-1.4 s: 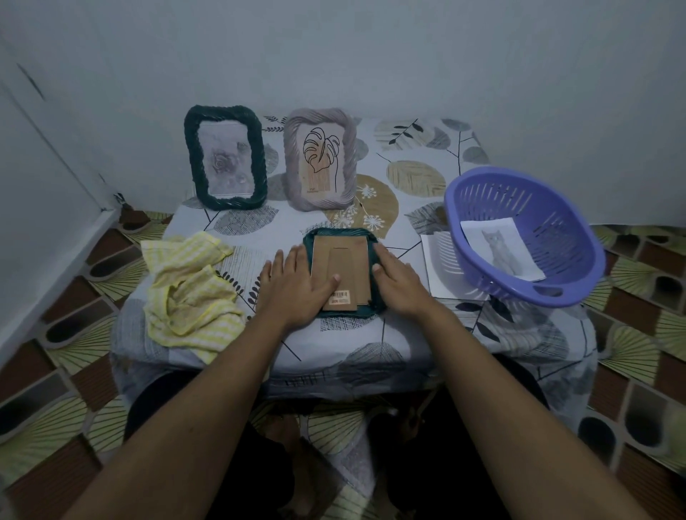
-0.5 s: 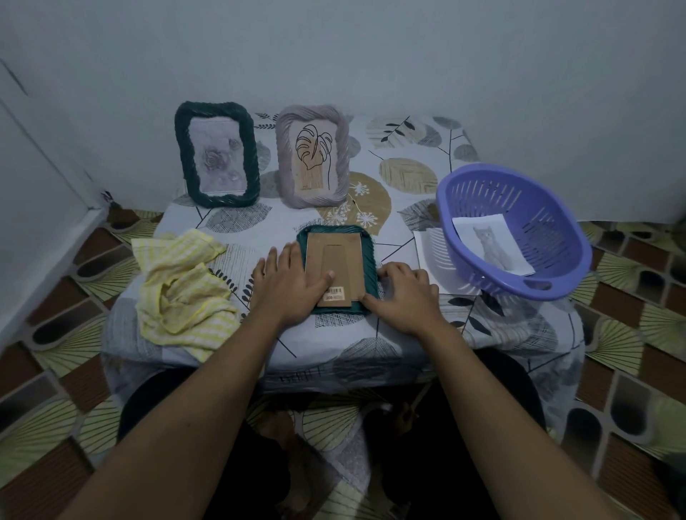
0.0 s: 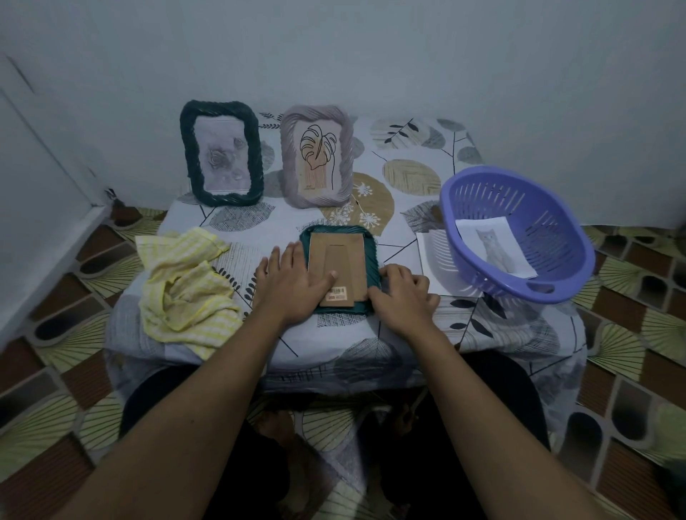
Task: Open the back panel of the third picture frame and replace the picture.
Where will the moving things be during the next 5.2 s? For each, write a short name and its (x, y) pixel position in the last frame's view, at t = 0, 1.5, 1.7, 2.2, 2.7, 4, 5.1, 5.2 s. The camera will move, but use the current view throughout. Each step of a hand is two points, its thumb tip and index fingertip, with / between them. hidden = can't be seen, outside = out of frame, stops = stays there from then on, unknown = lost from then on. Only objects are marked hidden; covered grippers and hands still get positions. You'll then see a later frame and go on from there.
brown cardboard back panel: (338, 269) (359, 267) (363, 267) (365, 264) (362, 257) (295, 245) (285, 259) (285, 259)
picture sheet with blank white back: hidden hidden hidden hidden hidden (380, 263) (387, 250) (385, 248)
left hand: (332, 269)/(297, 239) (336, 267)/(332, 265) (346, 270)/(334, 265) (343, 265)/(336, 266) (340, 263)/(336, 267) (268, 242)/(271, 249) (334, 244)/(335, 252) (346, 245)/(350, 259)
right hand: (372, 286)/(378, 274) (385, 279)/(386, 266) (390, 279)/(389, 266) (387, 269)/(383, 269) (381, 258)/(385, 248) (394, 269)/(402, 258) (406, 262)/(412, 246) (404, 261)/(411, 244)

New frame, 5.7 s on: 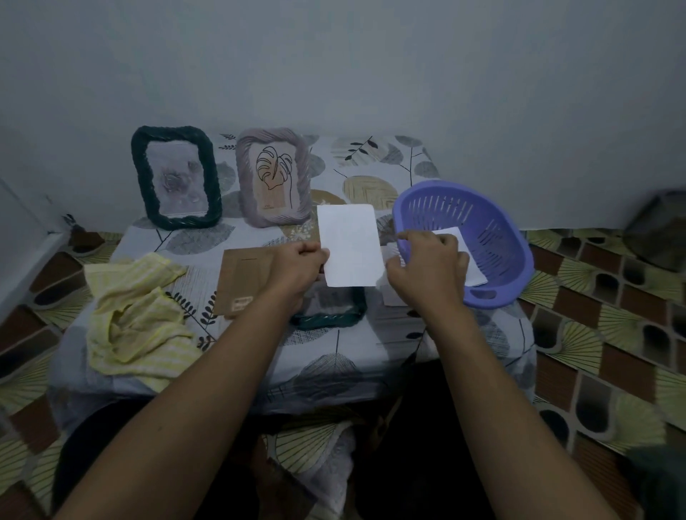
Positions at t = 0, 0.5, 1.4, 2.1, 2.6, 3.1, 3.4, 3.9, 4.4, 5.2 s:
picture sheet with blank white back: (349, 246) (400, 264) (393, 273) stops
cat picture sheet: (463, 257) (463, 257) (443, 247) (436, 247) (396, 214) (299, 256) (306, 262) (314, 279) (309, 281) (306, 278)
left hand: (324, 252)/(325, 250) (386, 267)/(377, 266) (400, 246)/(398, 256) (401, 248)/(397, 258) (365, 255)/(367, 257) (300, 270)/(313, 263) (295, 274)/(289, 263) (310, 290)/(294, 271) (299, 288)/(289, 271) (296, 283)/(290, 271)
right hand: (399, 255)/(402, 234) (419, 257)/(420, 253) (429, 273)/(435, 270) (418, 271)/(446, 266) (409, 230)/(411, 235) (316, 254)/(323, 246) (331, 269)/(347, 258) (341, 283)/(357, 265) (337, 292)/(348, 272) (333, 291)/(348, 272)

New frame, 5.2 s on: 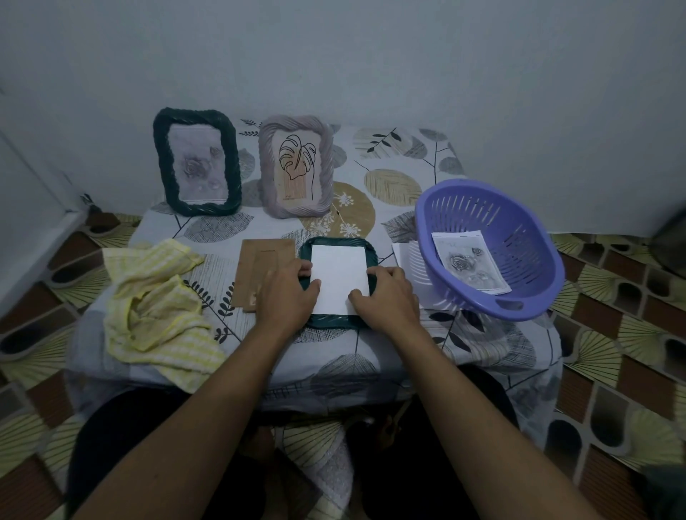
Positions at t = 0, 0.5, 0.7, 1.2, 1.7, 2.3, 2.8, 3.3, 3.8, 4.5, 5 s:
brown cardboard back panel: (263, 272) (263, 272) (265, 274) (266, 262) (321, 242) (339, 275) (339, 280) stops
left hand: (316, 279)/(310, 266) (254, 274)/(242, 270) (249, 280)/(238, 285) (234, 263)/(239, 252) (291, 254)/(289, 246) (321, 277)/(312, 278) (317, 281)/(310, 277) (317, 281)/(308, 276) (315, 278)/(309, 280) (314, 256)/(310, 249) (311, 256)/(310, 259)
right hand: (355, 289)/(370, 270) (304, 280)/(298, 266) (286, 285)/(290, 287) (291, 283)/(288, 281) (355, 254)/(353, 251) (370, 280)/(371, 275) (368, 285)/(369, 281) (370, 284)/(372, 281) (365, 281)/(370, 268) (360, 265)/(366, 254) (359, 272)/(366, 257)

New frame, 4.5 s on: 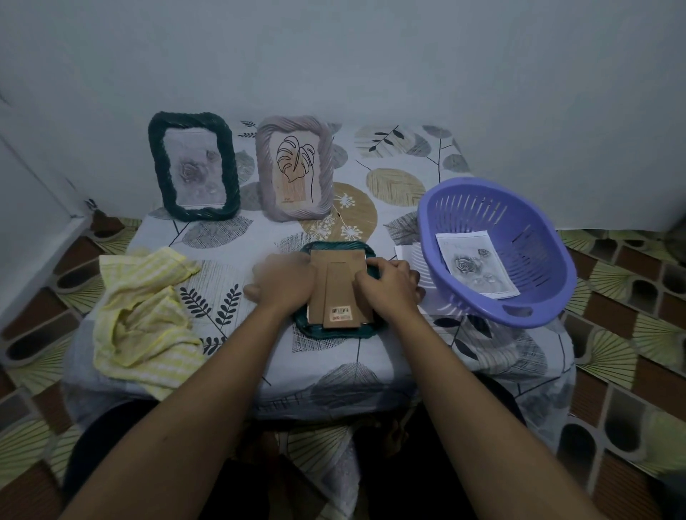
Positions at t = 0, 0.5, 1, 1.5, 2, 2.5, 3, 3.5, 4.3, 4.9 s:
left hand: (313, 261)/(310, 254) (310, 260)/(309, 264) (299, 295)/(308, 306) (318, 303)/(308, 305) (320, 305)/(308, 306) (317, 299)/(305, 307) (306, 249)/(307, 243) (309, 250)/(308, 244) (314, 249)/(312, 248) (297, 261)/(297, 244)
right hand: (361, 269)/(367, 258) (360, 277)/(368, 261) (365, 297)/(371, 297) (365, 300)/(368, 302) (355, 280)/(356, 259) (334, 288)/(341, 258) stops

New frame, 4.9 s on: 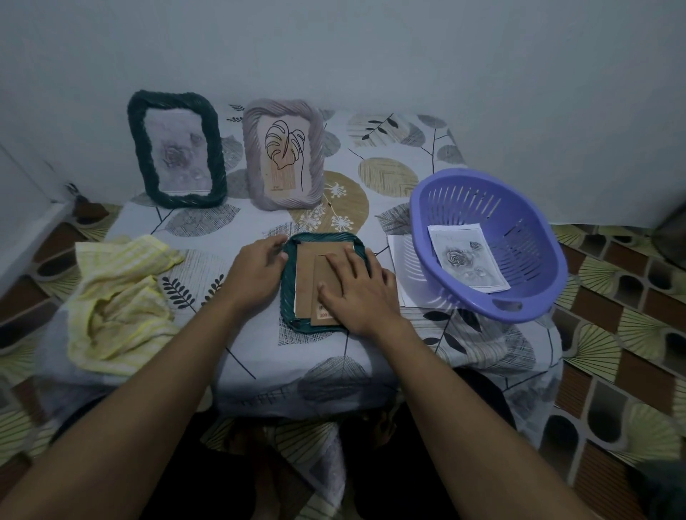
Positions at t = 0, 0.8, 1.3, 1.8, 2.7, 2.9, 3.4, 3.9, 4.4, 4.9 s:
left hand: (285, 252)/(286, 234) (316, 286)/(285, 250) (316, 286)/(285, 249) (315, 285)/(284, 250) (316, 286)/(286, 250) (316, 285)/(284, 250) (316, 285)/(284, 249) (302, 297)/(301, 263) (306, 321)/(304, 302) (302, 319)/(292, 319)
right hand: (321, 281)/(330, 252) (338, 263)/(330, 251) (348, 252)/(358, 236) (346, 254)/(361, 239) (344, 253)/(351, 244) (344, 254)/(361, 238) (335, 277)/(337, 251) (330, 285)/(333, 258) stops

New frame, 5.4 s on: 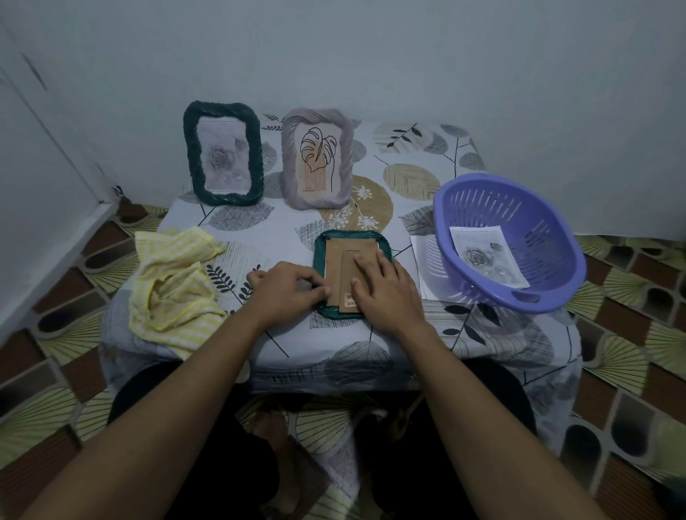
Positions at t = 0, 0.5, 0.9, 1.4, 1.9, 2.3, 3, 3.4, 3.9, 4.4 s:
dark green picture frame: (353, 274) (353, 274) (353, 274) (353, 274) (353, 274) (353, 274) (353, 274) (353, 274) (353, 274) (324, 266)
brown cardboard back panel: (349, 274) (349, 274) (349, 274) (349, 274) (349, 274) (349, 274) (349, 274) (349, 274) (349, 274) (321, 266)
left hand: (330, 285)/(328, 288) (338, 271)/(314, 249) (342, 277)/(314, 250) (343, 278)/(313, 250) (343, 278)/(313, 249) (342, 277)/(312, 249) (342, 277)/(312, 250) (342, 278)/(313, 251) (343, 278)/(313, 263) (284, 262)/(292, 248)
right hand: (356, 278)/(360, 254) (355, 276)/(357, 253) (369, 269)/(359, 253) (383, 293)/(390, 282) (385, 301)/(393, 297) (389, 305)/(388, 306) (388, 304)/(380, 306) (409, 289)/(389, 280) (364, 285)/(359, 272) (337, 288)/(334, 263)

